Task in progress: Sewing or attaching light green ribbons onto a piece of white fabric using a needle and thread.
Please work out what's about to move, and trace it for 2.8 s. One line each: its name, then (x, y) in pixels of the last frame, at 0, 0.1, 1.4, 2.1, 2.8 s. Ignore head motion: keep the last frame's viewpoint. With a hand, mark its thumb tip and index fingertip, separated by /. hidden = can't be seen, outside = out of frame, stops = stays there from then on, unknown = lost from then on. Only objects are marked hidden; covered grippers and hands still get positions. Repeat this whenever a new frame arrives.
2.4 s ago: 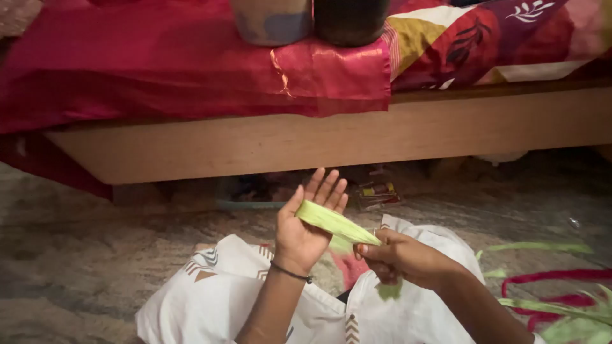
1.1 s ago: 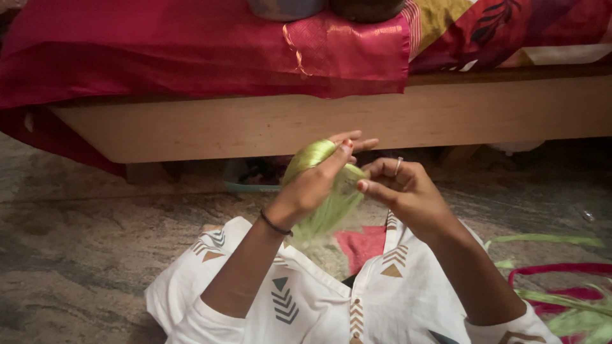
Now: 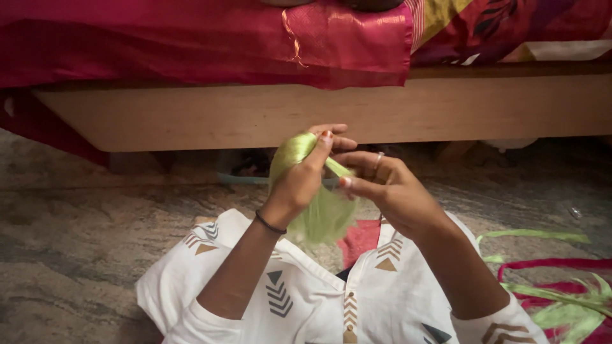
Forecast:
light green thread bundle: (310, 172) (309, 173) (297, 172) stops
left hand: (324, 131)/(343, 129) (326, 132)/(344, 129) (310, 134)/(322, 131) stops
right hand: (345, 177)/(334, 166) (340, 182)/(329, 169) (333, 182)/(330, 180) (333, 173)/(321, 170) (333, 168)/(321, 159)

